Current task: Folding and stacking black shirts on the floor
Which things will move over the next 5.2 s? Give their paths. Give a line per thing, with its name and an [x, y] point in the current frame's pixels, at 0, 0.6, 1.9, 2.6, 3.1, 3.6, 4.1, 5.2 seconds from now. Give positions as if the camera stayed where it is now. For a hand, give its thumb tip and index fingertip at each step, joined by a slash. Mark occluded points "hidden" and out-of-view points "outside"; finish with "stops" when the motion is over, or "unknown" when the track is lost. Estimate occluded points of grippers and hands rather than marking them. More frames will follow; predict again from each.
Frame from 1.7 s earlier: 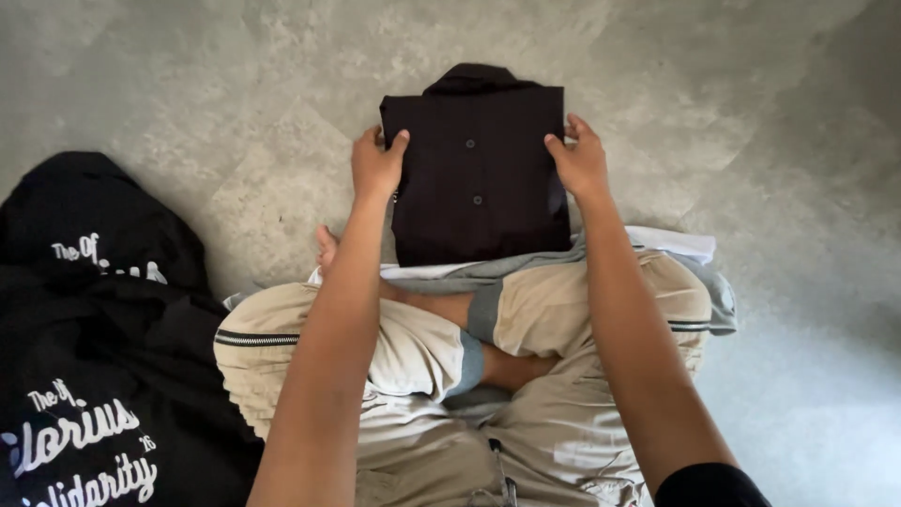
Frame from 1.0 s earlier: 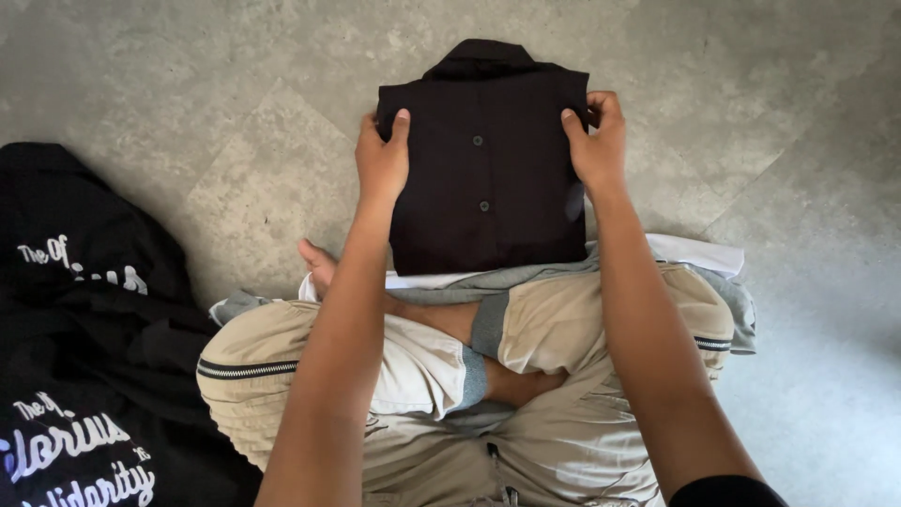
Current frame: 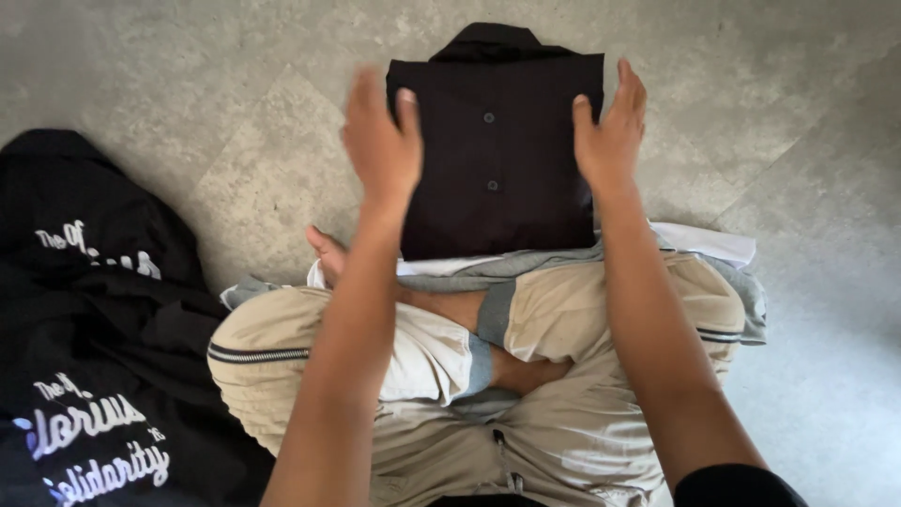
black collared shirt with chest patches: [496, 148] [494, 142] [482, 134] [473, 152] [470, 153] [471, 149] [474, 146] [474, 167]
left hand: [407, 96]/[380, 71] [431, 126]/[388, 94] [411, 145]/[416, 142] [379, 108]/[368, 109] [349, 114]/[348, 101] [437, 144]/[411, 102] [451, 152]/[411, 99] [391, 171]/[384, 158]
right hand: [581, 102]/[620, 64] [538, 122]/[567, 78] [563, 157]/[566, 145] [555, 108]/[578, 83] [572, 103]/[572, 85] [505, 131]/[528, 89] [508, 136]/[531, 88] [548, 185]/[555, 175]

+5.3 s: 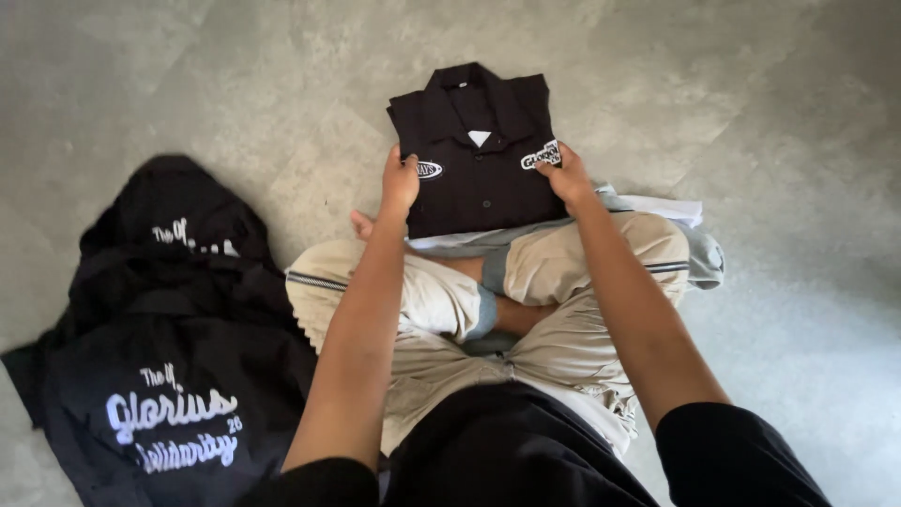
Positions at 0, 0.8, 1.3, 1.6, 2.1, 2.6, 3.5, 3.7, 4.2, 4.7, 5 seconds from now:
black collared shirt with chest patches: [479, 155] [900, 353] [823, 362] [813, 362] [809, 354] [810, 348] stops
left hand: [413, 154]/[409, 144] [833, 265]/[831, 250] [748, 311]/[757, 289] [796, 291]/[806, 269] [795, 317]/[816, 295] [793, 326]/[821, 306] [799, 325]/[821, 303] [795, 325]/[819, 302] [790, 312]/[807, 275] [599, 177]/[574, 122] [324, 232]/[274, 213]
right hand: [536, 163]/[540, 152] [818, 418]/[833, 423] [774, 399]/[834, 424] [789, 390]/[832, 410] [785, 380]/[818, 396] [773, 369]/[817, 390] [770, 358]/[812, 362] [769, 355]/[815, 362] [778, 356]/[825, 363] [677, 170]/[734, 136] [417, 185]/[425, 133]

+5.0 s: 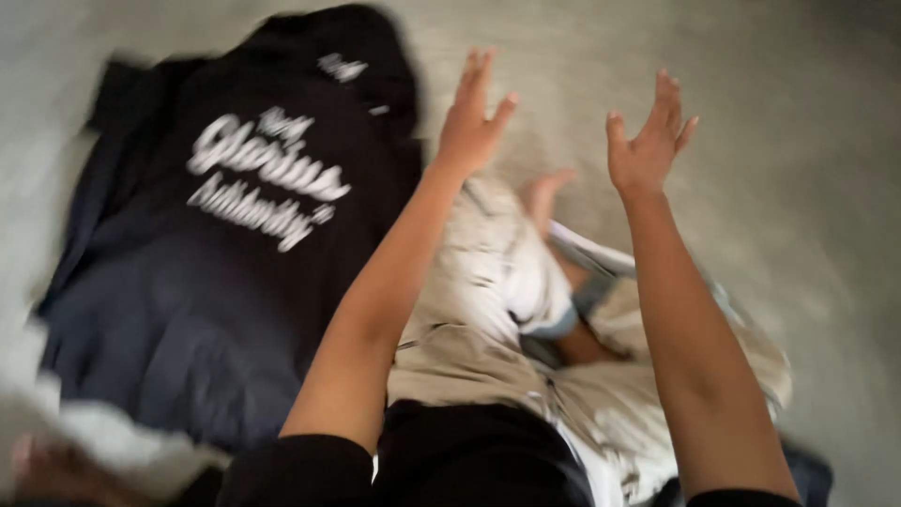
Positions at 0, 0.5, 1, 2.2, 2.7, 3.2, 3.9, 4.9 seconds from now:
black long-sleeved shirt with white lettering: [232, 239] [232, 239] [232, 239] [199, 228] [209, 249] [218, 244] [216, 250] [674, 75]
left hand: [513, 98]/[491, 52] [197, 240]/[151, 236] [236, 229]/[194, 229] [305, 112]/[286, 129] [374, 165]/[381, 169] [334, 140]/[390, 170] [378, 204]/[390, 209] [724, 118]/[705, 123]
right hand: [618, 115]/[663, 76] [323, 135]/[319, 80] [350, 120]/[365, 79] [351, 131]/[343, 98] [351, 75]/[357, 62] [370, 129]/[373, 123] [269, 132]/[272, 122] [731, 258]/[736, 256]

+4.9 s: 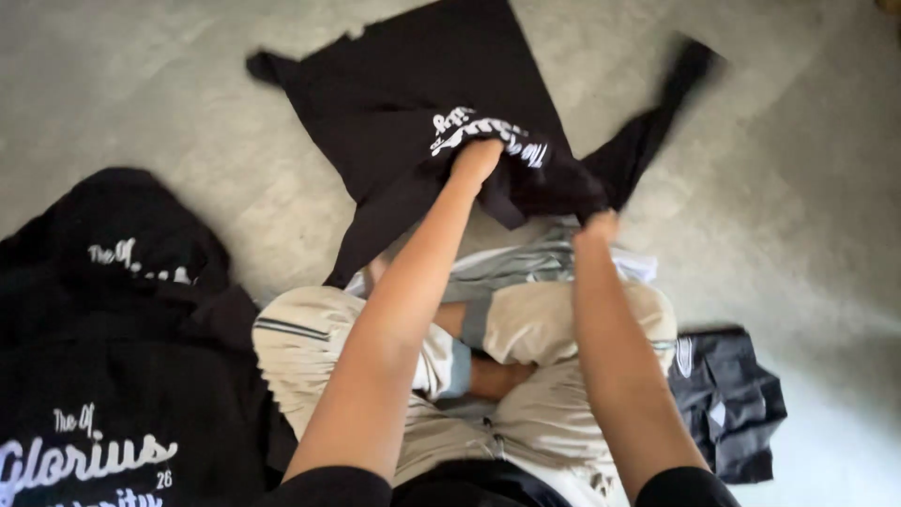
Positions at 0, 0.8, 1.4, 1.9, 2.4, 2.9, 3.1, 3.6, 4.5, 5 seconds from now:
black long-sleeved shirt with white lettering: [443, 113] [462, 89] [455, 113] [457, 124] [461, 106] [433, 137] [437, 136] [447, 137] stops
left hand: [499, 148]/[491, 151] [525, 126]/[515, 131] [442, 161]/[451, 167] [359, 160]/[381, 176] [439, 66]/[384, 45] [423, 222]/[408, 194] [449, 260]/[437, 239] [480, 284]/[462, 294] [535, 374]/[507, 376] [446, 203]/[420, 175]
right hand: [590, 219]/[594, 212] [538, 209]/[532, 210] [545, 206]/[542, 210] [557, 208]/[550, 212] [452, 235]/[449, 237] [490, 253]/[495, 220] [488, 269]/[493, 233] [478, 292]/[492, 284] [527, 343]/[549, 340] [521, 213]/[520, 199]

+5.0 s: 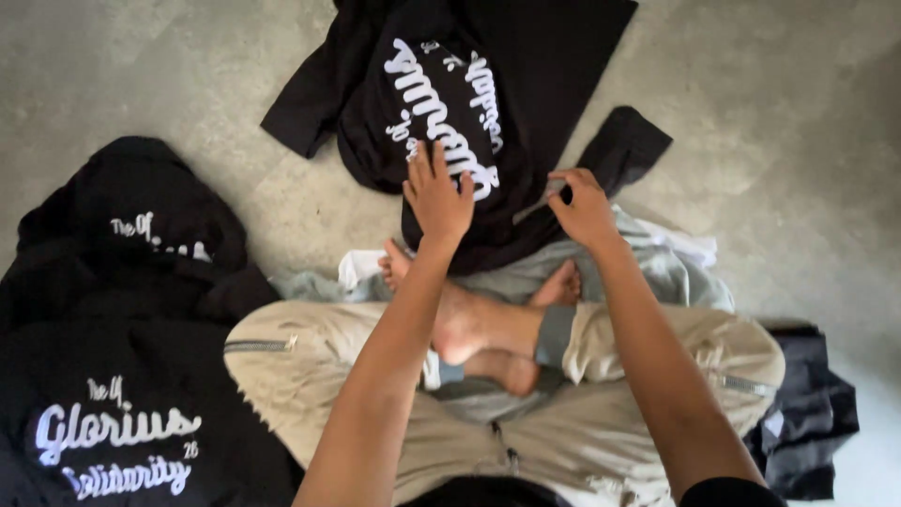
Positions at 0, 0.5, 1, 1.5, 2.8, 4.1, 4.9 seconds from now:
black long-sleeved shirt with white lettering: [472, 99] [476, 107] [517, 133] [516, 132] [500, 68] [514, 82] [501, 57]
left hand: [465, 180]/[437, 147] [459, 166]/[433, 140] [447, 181]/[428, 153] [398, 81]/[382, 82] [352, 181]/[333, 185] [346, 172]/[330, 168] [342, 122]/[344, 128]
right hand: [550, 193]/[550, 176] [565, 90]/[563, 56] [615, 202]/[643, 188] [577, 75]/[580, 35] [475, 274]/[478, 251] [547, 194]/[544, 176] [294, 95]/[323, 96]

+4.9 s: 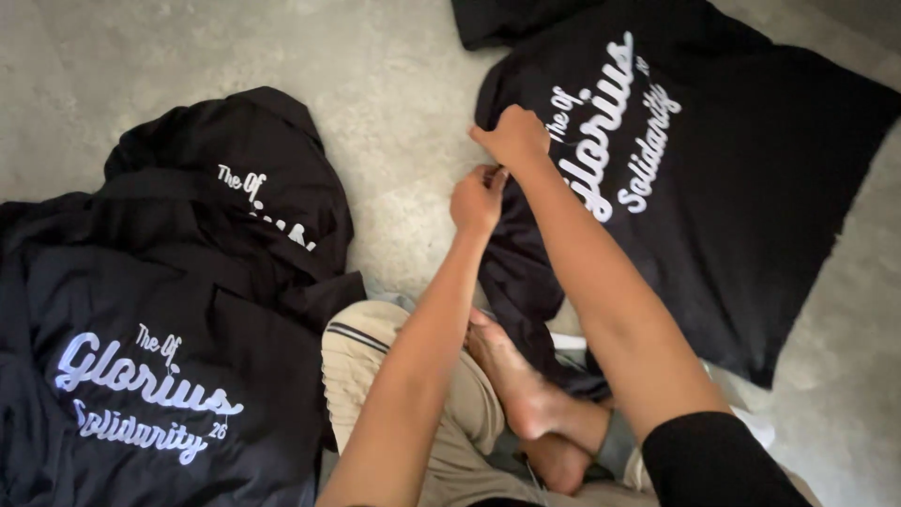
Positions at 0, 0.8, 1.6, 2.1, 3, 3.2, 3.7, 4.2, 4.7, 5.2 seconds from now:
black long-sleeved shirt with white lettering: [676, 176] [668, 191] [683, 225] [680, 231] [687, 242] [673, 227] [655, 217] [668, 229] [680, 193] [669, 197]
left hand: [504, 172]/[497, 173] [527, 259]/[518, 202] [522, 286]/[517, 268] [501, 277]/[501, 256] [501, 259]/[487, 244] [493, 257]/[484, 244] [474, 239]/[472, 236] [543, 262]/[548, 255] [574, 257]/[528, 205] [578, 257]/[526, 208]
right hand: [476, 131]/[498, 140] [654, 294]/[686, 272] [558, 402]/[559, 366] [529, 447]/[541, 361] [651, 216]/[647, 200] [588, 256]/[609, 227] [559, 274]/[566, 273] [578, 258]/[587, 249] [606, 154]/[610, 153] [648, 101]/[656, 99]

